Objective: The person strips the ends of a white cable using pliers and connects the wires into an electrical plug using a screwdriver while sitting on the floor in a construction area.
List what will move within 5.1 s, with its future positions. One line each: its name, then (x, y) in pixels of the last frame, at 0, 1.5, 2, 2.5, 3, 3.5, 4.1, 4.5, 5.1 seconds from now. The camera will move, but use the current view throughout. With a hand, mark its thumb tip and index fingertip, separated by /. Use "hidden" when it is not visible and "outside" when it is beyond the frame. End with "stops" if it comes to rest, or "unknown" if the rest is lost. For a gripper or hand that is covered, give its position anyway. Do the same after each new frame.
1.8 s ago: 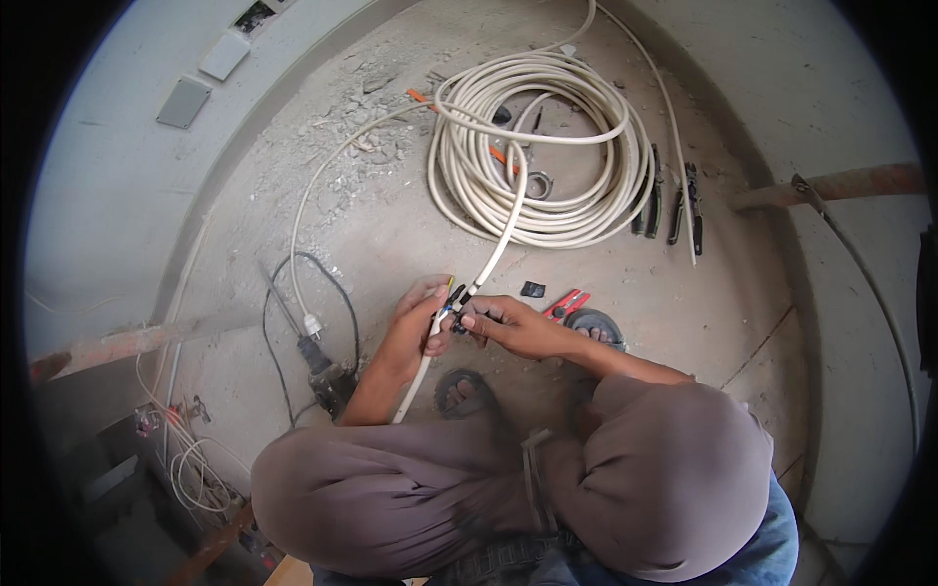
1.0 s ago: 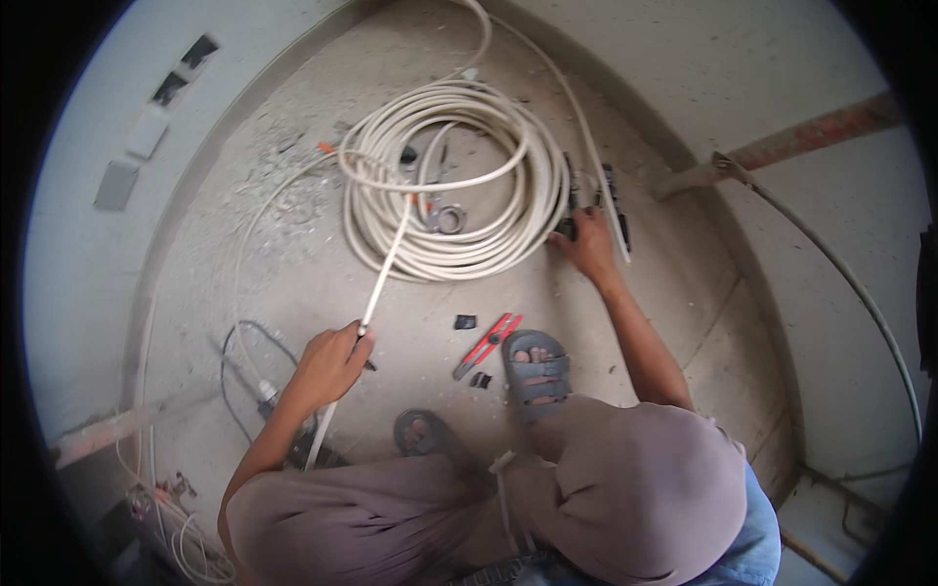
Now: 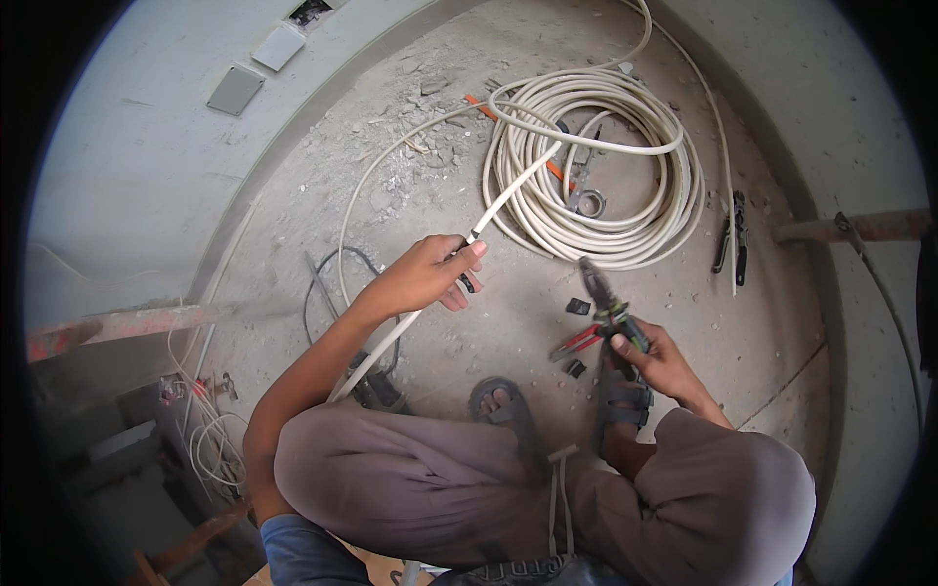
white cable with black-taped end and plug: (482, 224) (488, 231) (485, 241) (476, 243) (478, 246) (471, 247) (486, 241) (489, 237) (475, 238)
long white cable: (374, 356) (375, 367) hidden hidden hidden hidden (391, 389) (408, 394) (413, 398)
green and black handled pliers: (610, 311) (507, 345) (559, 319) (543, 364) (541, 357) (535, 347) (655, 308) stops
left hand: (482, 244)/(469, 271) (488, 256)/(471, 282) (495, 265)/(478, 299) (484, 263)/(467, 306) (485, 269)/(469, 312) (482, 269)/(463, 305) (493, 259)/(486, 294) (495, 258)/(492, 285) (485, 260)/(484, 290)
right hand: (616, 340)/(610, 342) (533, 360)/(520, 373) (592, 352)/(582, 329) (580, 379)/(538, 391) (581, 367)/(557, 388) (557, 374)/(551, 367) (600, 319)/(602, 318) (499, 296)/(489, 301) (530, 270)/(533, 265)

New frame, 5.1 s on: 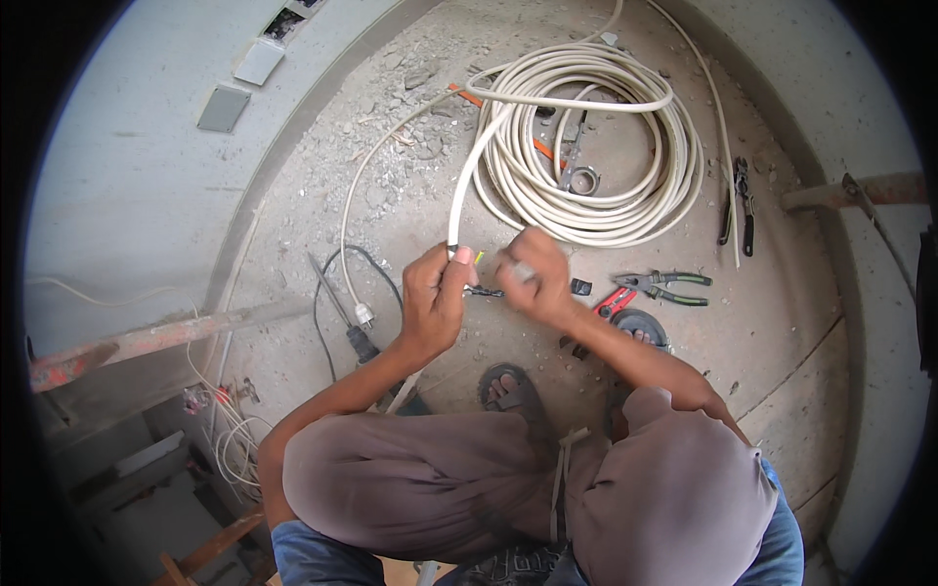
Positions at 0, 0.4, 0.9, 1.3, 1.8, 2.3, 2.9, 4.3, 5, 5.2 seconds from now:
white cable with black-taped end and plug: (454, 229) (428, 222) (435, 219) (428, 209) (417, 186) (421, 187) (437, 195) (447, 217) stops
long white cable: (405, 391) (403, 381) (415, 375) (419, 368) (415, 358) (427, 361) (449, 363) (423, 380) (414, 379) (414, 377)
left hand: (464, 250)/(469, 280) (437, 239)/(455, 272) (439, 233)/(456, 261) (430, 222)/(454, 251) (412, 198)/(441, 217) (423, 200)/(452, 224) (452, 211)/(471, 235) (456, 230)/(472, 231) (460, 237)/(477, 242) (463, 233)/(480, 238)
right hand: (519, 255)/(521, 250) (509, 285)/(500, 259) (486, 287)/(477, 265) (476, 279)/(474, 247) (480, 253)/(485, 281) (472, 256)/(466, 259) (485, 256)/(481, 260) (483, 266)/(477, 280) (472, 268)/(467, 271) (485, 267)/(480, 261)

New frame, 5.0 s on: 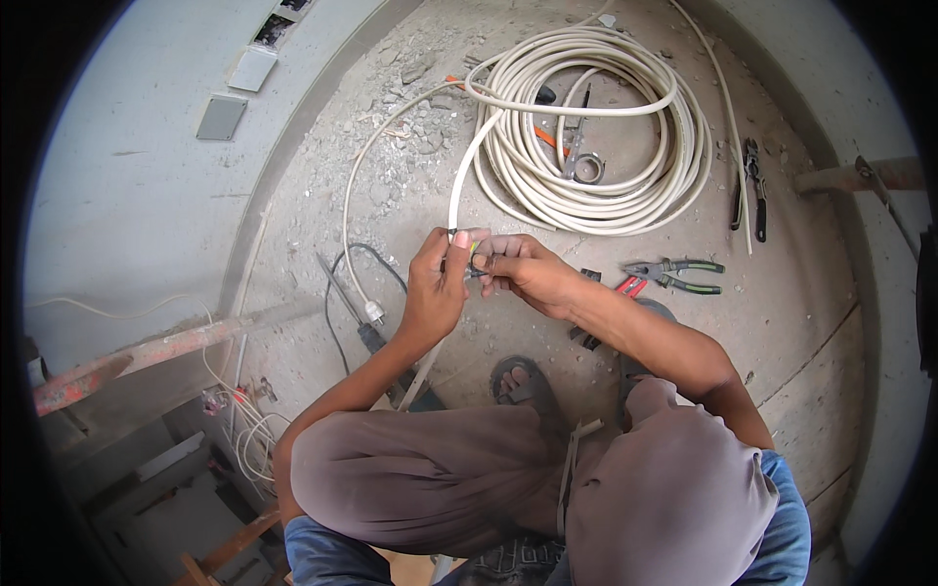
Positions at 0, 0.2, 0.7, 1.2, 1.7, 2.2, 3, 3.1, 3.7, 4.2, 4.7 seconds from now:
white cable with black-taped end and plug: (453, 215) (452, 212) (441, 210) (445, 218) (433, 234) (458, 234) (450, 233) (454, 229) (462, 221) (491, 188) (442, 210)
long white cable: (421, 377) (420, 374) (427, 373) (430, 376) (412, 384) (430, 368) (428, 353) (424, 365) (429, 354) (479, 298) hidden
green and black handled pliers: (668, 271) (668, 271) (668, 271) (668, 271) (668, 271) (668, 271) (668, 271) (668, 271) (667, 269) (640, 279) (509, 341)
left hand: (461, 232)/(480, 237) (464, 229)/(484, 232) (451, 227)/(475, 237) (454, 233)/(478, 245) (443, 252)/(460, 259) (469, 253)/(476, 262) (459, 251)/(461, 265) (462, 248)/(465, 262) (463, 248)/(470, 259) (504, 215)/(514, 229) (446, 244)/(457, 253)
right hand: (476, 263)/(472, 266) (488, 261)/(483, 256) (497, 318)/(484, 299) (470, 298)/(481, 300) (604, 180)/(604, 181) (657, 242)/(682, 262) (745, 263)/(738, 254) (747, 258)/(733, 246) (705, 287)/(699, 257) (659, 274)/(661, 268) (568, 341)/(567, 346)

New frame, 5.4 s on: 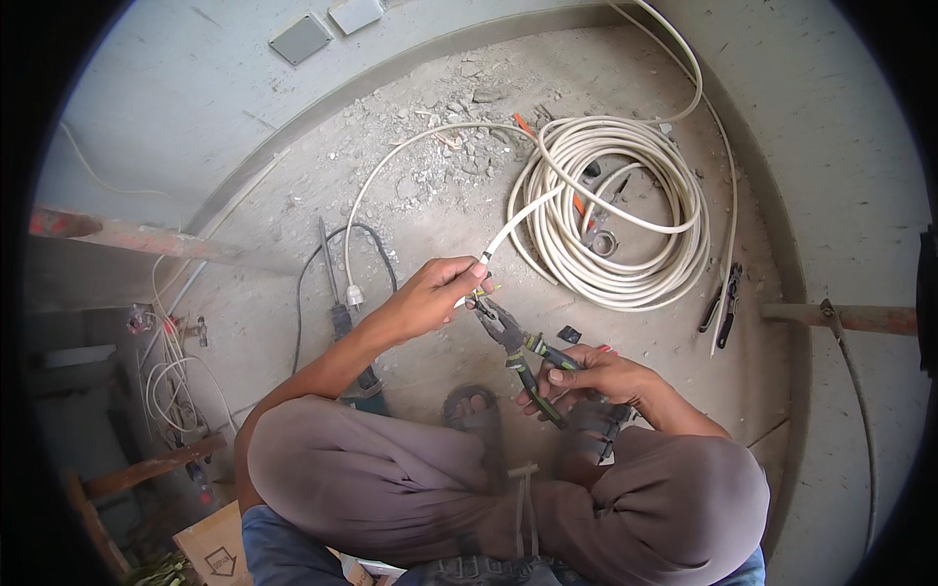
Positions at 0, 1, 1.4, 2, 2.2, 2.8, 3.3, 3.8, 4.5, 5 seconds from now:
white cable with black-taped end and plug: (495, 243) (503, 276) (500, 272) (501, 271) (495, 272) (479, 259) (479, 272) (478, 277) (397, 210) (451, 226)
green and black handled pliers: (525, 352) (544, 386) (552, 379) (552, 383) (549, 384) (542, 387) (533, 383) (528, 398) (656, 365) (589, 349)
left hand: (485, 266)/(487, 294) (505, 312)/(490, 308) (502, 304)/(491, 302) (503, 306)/(489, 298) (494, 308)/(482, 299) (482, 294)/(468, 292) (485, 304)/(472, 302) (482, 308)/(468, 301) (411, 244)/(408, 259) (440, 259)/(453, 263)
right hand: (553, 375)/(542, 392) (565, 420)/(559, 423) (569, 414)/(574, 398) (577, 421)/(571, 418) (575, 426)/(570, 425) (582, 408)/(559, 424) (585, 389)/(563, 419) (568, 411)/(559, 429) (666, 387)/(672, 377) (596, 372)/(592, 366)

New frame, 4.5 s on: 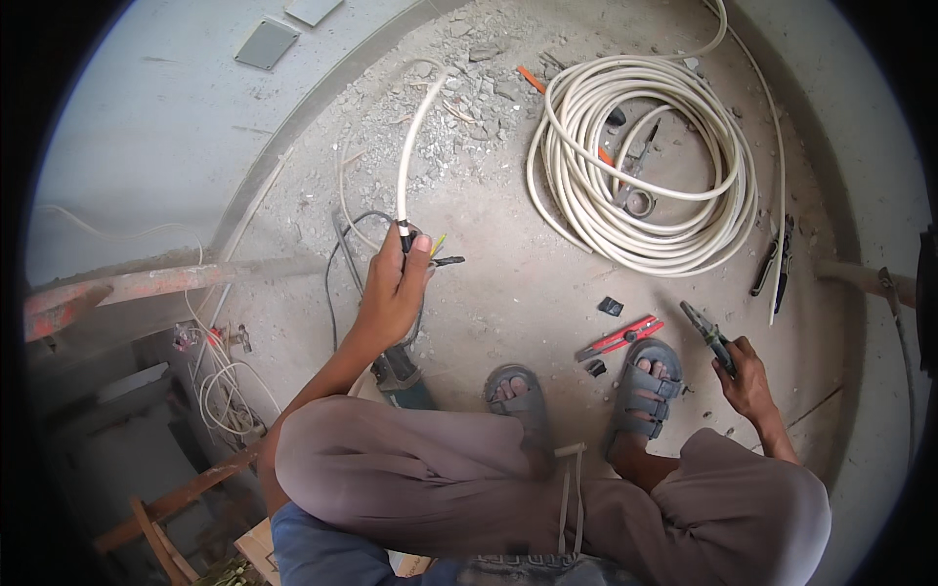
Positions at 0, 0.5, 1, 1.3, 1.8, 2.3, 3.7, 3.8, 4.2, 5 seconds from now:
white cable with black-taped end and plug: (402, 205) (466, 211) (470, 220) (473, 225) (487, 248) (520, 283) (485, 255) (477, 249) (481, 216) (465, 197)
long white cable: hidden hidden hidden (406, 377) (437, 370) (455, 376) hidden hidden (460, 270) (438, 271)
green and black handled pliers: (709, 335) (643, 322) (595, 341) (578, 341) (583, 328) (534, 238) (714, 329) (716, 329) (702, 335) (702, 335)
black wire stripper: (778, 258) (778, 258) (778, 258) (778, 258) (778, 258) (778, 258) (778, 258) (778, 258) (780, 261) (815, 286)
left hand: (422, 241)/(424, 254) (458, 251)/(474, 251) (470, 253)/(478, 267) (466, 255)/(480, 270) (473, 293)/(492, 285) (506, 291)/(525, 306) (472, 294)/(477, 279) (470, 289)/(477, 272) (456, 282)/(472, 247) (464, 264)/(453, 227)
right hand: (720, 365)/(726, 353) (644, 355)/(640, 346) (608, 373)/(608, 360) (587, 379)/(586, 371) (595, 366)/(589, 360) (536, 277)/(532, 283) (711, 355)/(718, 348) (722, 347)/(729, 338) (781, 288)/(788, 272) (816, 300)/(800, 276)

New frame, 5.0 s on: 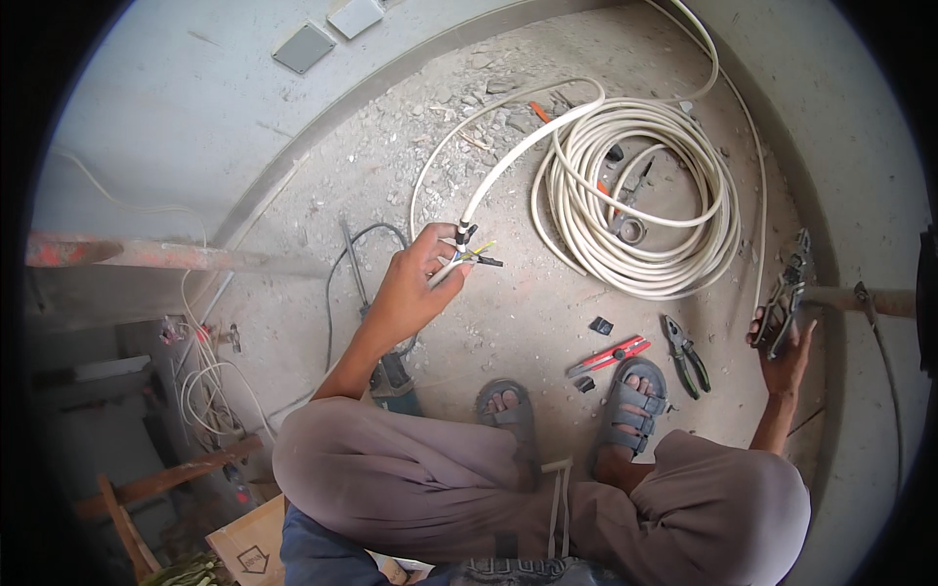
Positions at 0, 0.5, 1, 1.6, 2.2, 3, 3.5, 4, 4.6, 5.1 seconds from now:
white cable with black-taped end and plug: (471, 209) (472, 209) (486, 225) (507, 247) (507, 270) (497, 278) (504, 261) (510, 257) (526, 249) (421, 154)
long white cable: (441, 274) (442, 276) (456, 282) (405, 309) (356, 336) (357, 311) (375, 318) (378, 325) (444, 348) (465, 356)
black wire stripper: (786, 296) (538, 331) (525, 317) (520, 320) (545, 213) (604, 346) (547, 354) (544, 349) (565, 365) (675, 272)
left hand: (465, 268)/(457, 235) (466, 267)/(456, 238) (478, 274)/(469, 247) (476, 286)/(469, 275) (489, 306)/(463, 323) (481, 336)/(483, 319) (491, 324)/(496, 304) (498, 324)/(504, 301) (525, 286)/(535, 264) (562, 178)/(557, 146)
right hand: (787, 308)/(772, 289) (542, 360)/(544, 370) (523, 349)/(523, 347) (514, 345)/(512, 364) (526, 253)/(536, 234) (617, 370)/(617, 367) (554, 380)/(549, 363) (542, 372)/(542, 354) (567, 382)/(572, 376) (666, 302)/(669, 308)

